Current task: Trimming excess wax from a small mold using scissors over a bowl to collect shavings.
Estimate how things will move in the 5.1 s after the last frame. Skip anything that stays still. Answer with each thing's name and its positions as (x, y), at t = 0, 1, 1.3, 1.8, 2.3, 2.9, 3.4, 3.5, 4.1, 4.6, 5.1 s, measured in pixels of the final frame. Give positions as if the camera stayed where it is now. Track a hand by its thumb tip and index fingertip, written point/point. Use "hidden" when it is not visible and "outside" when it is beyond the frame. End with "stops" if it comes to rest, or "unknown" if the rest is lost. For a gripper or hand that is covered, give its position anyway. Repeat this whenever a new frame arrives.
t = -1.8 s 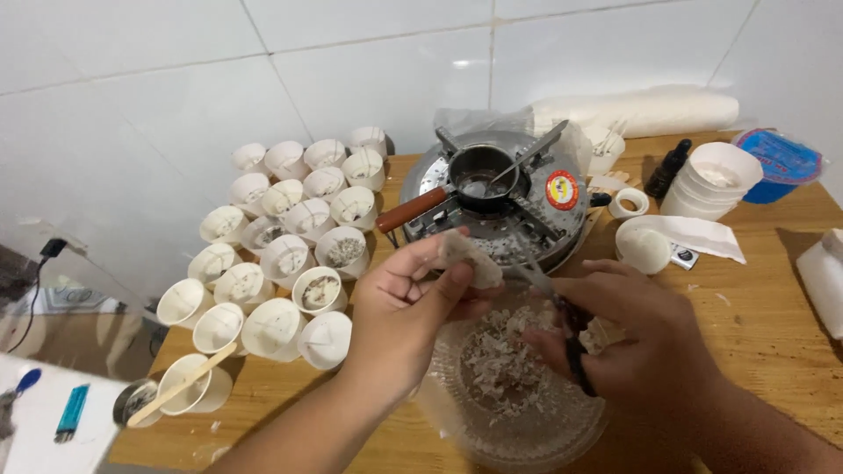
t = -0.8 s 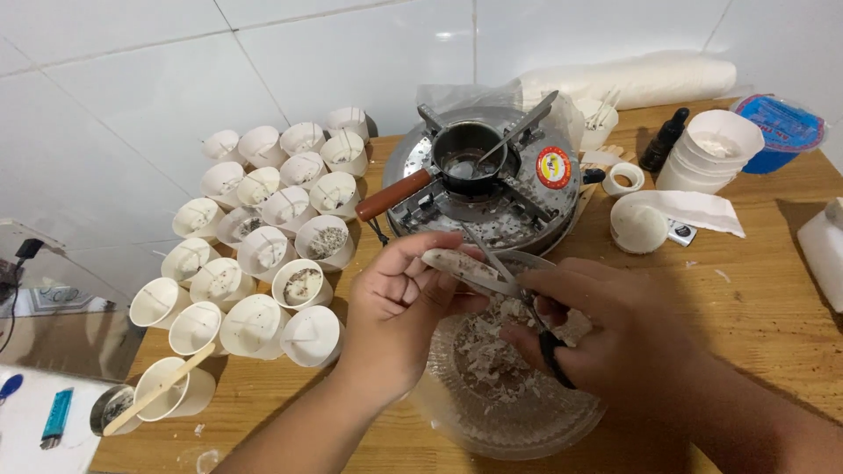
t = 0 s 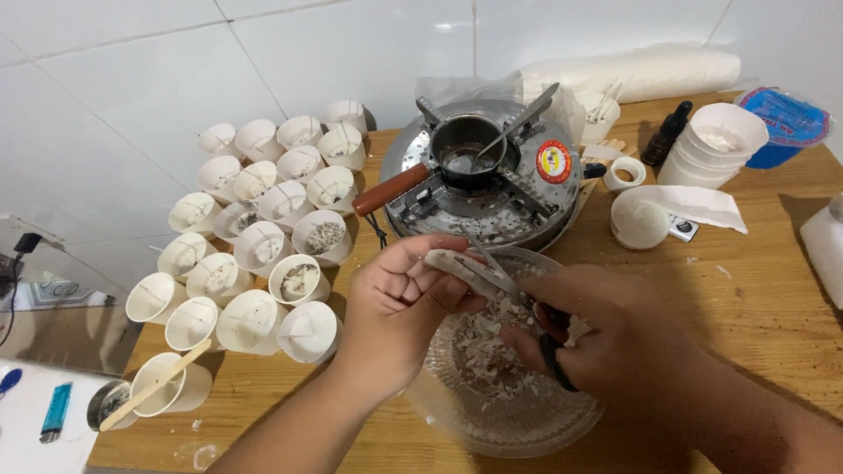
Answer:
small white wax piece: (461, 270) (470, 274) (470, 272) (472, 275) (472, 276) (476, 282) (482, 286) (481, 286) (483, 289) stops
left hand: (461, 276)/(462, 247) (465, 282)/(468, 248) (463, 282)/(465, 245) (465, 285)/(469, 249) (464, 283)/(470, 245) (467, 289)/(479, 249) (467, 287)/(485, 247) (464, 285)/(483, 246) (467, 287)/(488, 248) stops
right hand: (507, 336)/(535, 323) (500, 347)/(543, 337) (505, 341)/(532, 330) (500, 348)/(548, 342) (508, 334)/(518, 316) (510, 338)/(553, 338) (503, 340)/(548, 341) (502, 336)/(540, 334) (498, 335)/(545, 341) (496, 340)/(531, 334) (495, 340)/(545, 339)

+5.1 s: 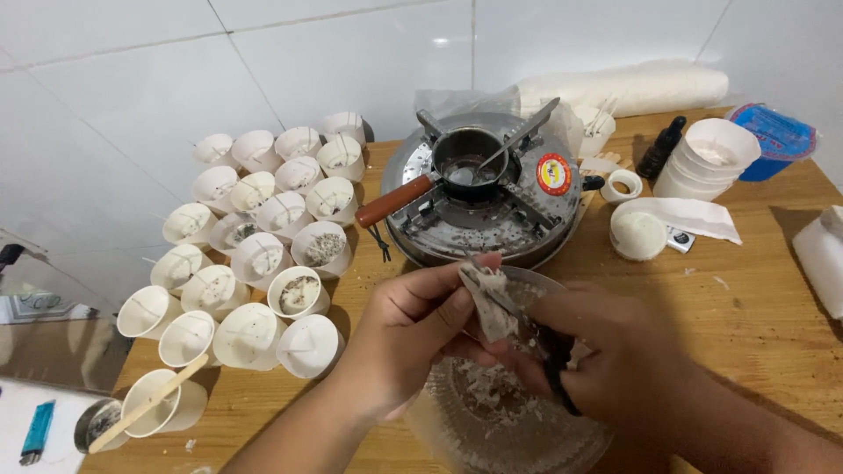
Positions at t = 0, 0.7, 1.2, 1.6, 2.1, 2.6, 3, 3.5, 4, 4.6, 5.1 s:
black-handled scissors: (533, 329) (543, 326) (549, 323) (538, 308) (555, 309) (529, 318) (529, 312) (539, 291) (535, 303) (536, 305) (537, 311)
small white wax piece: (491, 303) (480, 297) (437, 296) (434, 306) (427, 290) (447, 289) (452, 291) (456, 291) (476, 286) (476, 293) (479, 296)
left hand: (472, 295)/(495, 261) (464, 298)/(492, 265) (426, 293)/(455, 236) (410, 298)/(434, 274) (403, 296)/(408, 272) (446, 297)/(435, 280) (465, 307)/(458, 270) (407, 277)/(452, 273) (476, 327)/(471, 263) (487, 333)/(461, 256) (493, 336)/(477, 267)
right hand: (501, 352)/(551, 351) (511, 346)/(510, 312) (514, 347)/(527, 318) (521, 331)/(532, 302) (525, 341)/(536, 293) (506, 355)/(509, 305) (508, 348)/(513, 306) (520, 334)/(534, 287) (532, 310)/(541, 275) (538, 310)/(540, 276) (534, 313)/(536, 280)

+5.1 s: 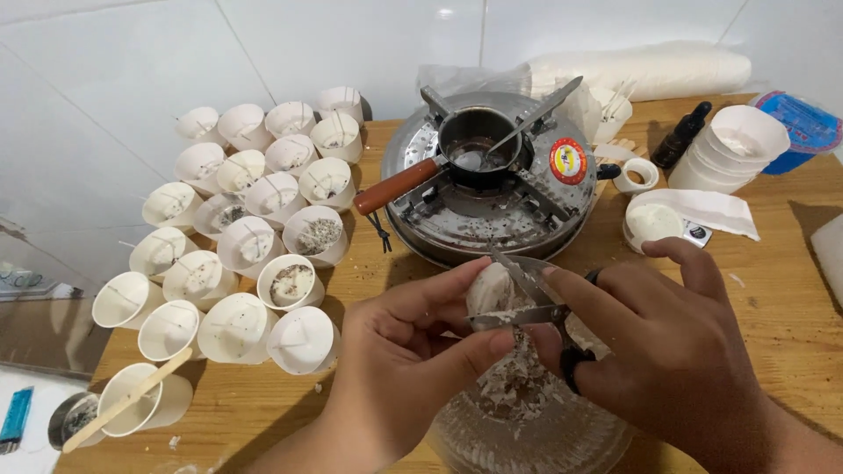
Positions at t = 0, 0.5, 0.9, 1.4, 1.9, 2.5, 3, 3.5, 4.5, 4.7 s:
left hand: (508, 340)/(490, 262) (501, 336)/(482, 264) (501, 335)/(477, 260) (501, 335)/(474, 260) (500, 333)/(473, 258) (501, 340)/(476, 266) stops
right hand: (550, 313)/(554, 278) (552, 305)/(556, 285) (543, 310)/(555, 288) (554, 322)/(550, 285) (564, 323)/(555, 296) (566, 315)/(561, 300) (554, 315)/(545, 286) (559, 312)/(560, 299) (558, 316)/(549, 285) (555, 315)/(560, 293)

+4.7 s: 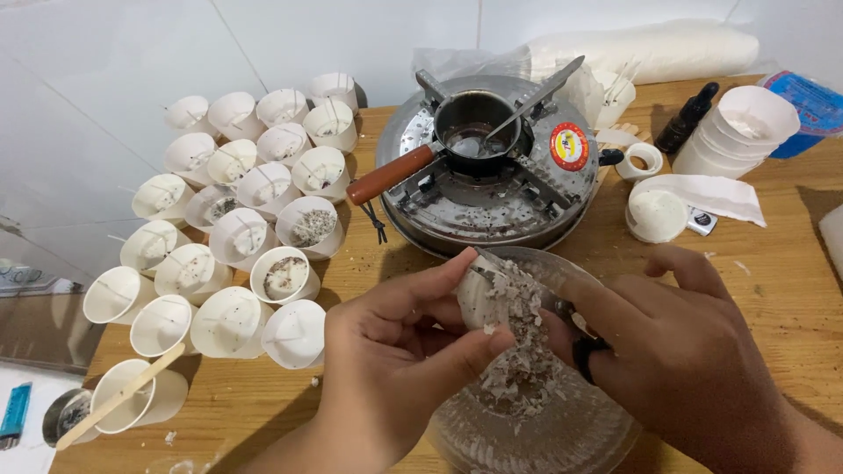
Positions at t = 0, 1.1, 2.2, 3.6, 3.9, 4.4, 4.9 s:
black-handled scissors: (560, 305) (559, 309) (565, 304) (632, 307) (609, 317) (594, 325) (652, 374)
left hand: (502, 340)/(475, 256) (506, 347)/(478, 258) (506, 345)/(473, 264) (465, 319)/(490, 252) (506, 384)/(595, 321) (498, 406)/(587, 317) (477, 391)/(526, 285)
right hand: (553, 306)/(558, 283) (556, 309)/(559, 284) (568, 300)/(572, 286) (624, 326)/(638, 307) (606, 343)/(666, 333) (596, 376)/(648, 352) (644, 426)/(723, 420)

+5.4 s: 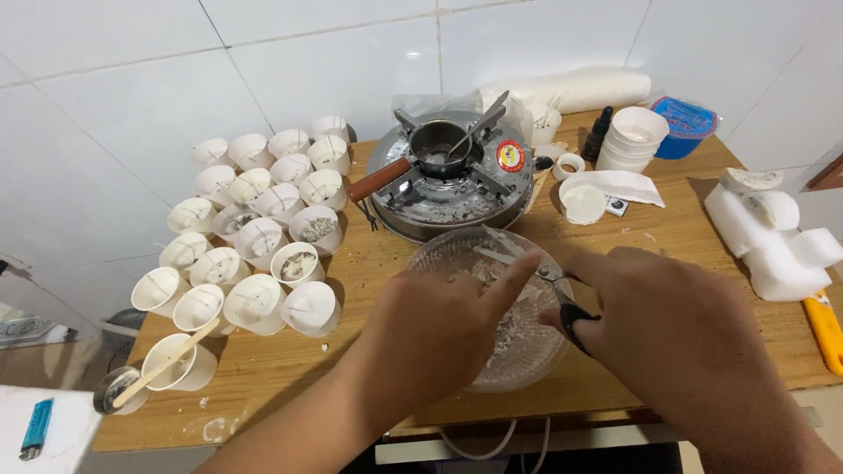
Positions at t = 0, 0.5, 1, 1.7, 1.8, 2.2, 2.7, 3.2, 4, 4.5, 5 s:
black-handled scissors: (548, 274) (571, 295) (567, 281) (560, 288) (559, 290) (565, 298) (543, 305) (558, 343) (542, 329) (542, 319) (527, 337)
small white wax piece: hidden hidden hidden hidden hidden hidden hidden hidden (420, 318) (444, 398) (393, 360)
left hand: (475, 314)/(533, 257) (448, 301)/(496, 236) (459, 313)/(515, 244) (447, 304)/(508, 244) (444, 296)/(499, 239) (429, 274)/(481, 217) (454, 310)/(541, 270) (433, 272)/(490, 212) (429, 285)/(470, 233) (464, 353)/(504, 256) (417, 314)/(478, 248)
right hand: (553, 315)/(567, 266) (580, 327)/(602, 304) (623, 256)/(551, 320) (607, 250)/(554, 329) (611, 251)/(558, 330) (608, 266)/(548, 336) (596, 263)/(534, 340) (623, 305)/(564, 411) (522, 353)/(561, 340) (522, 344)/(554, 338) (511, 356)/(540, 346)

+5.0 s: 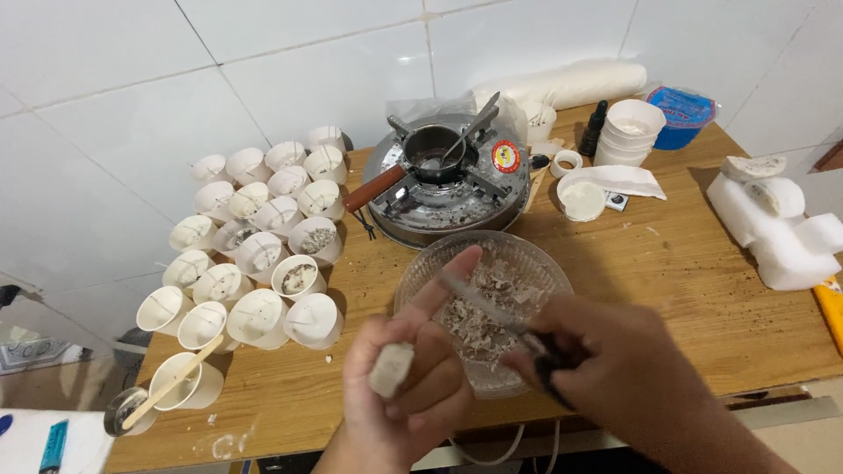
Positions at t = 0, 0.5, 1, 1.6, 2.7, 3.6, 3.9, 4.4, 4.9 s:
black-handled scissors: (529, 338) (535, 303) (506, 344) (529, 344) (558, 280) (544, 298) (561, 305) (606, 287) (537, 287)
small white wax piece: (391, 369) (364, 388) (348, 394) (453, 390) (445, 400) hidden hidden hidden hidden
left hand: (414, 322)/(474, 252) (381, 348)/(479, 271) (373, 353)/(483, 248) (486, 376)/(457, 223) (473, 399)/(495, 261) (470, 384)/(525, 273) (470, 388)/(514, 268) (438, 377)/(460, 260) (473, 377)/(517, 263)
right hand: (514, 359)/(543, 348) (527, 323)/(549, 315) (506, 363)/(542, 357) (521, 366)/(544, 341) (542, 317)/(580, 302) (564, 314)/(589, 297) (568, 322)/(605, 303) (607, 321)/(646, 292) (586, 281)/(559, 263)

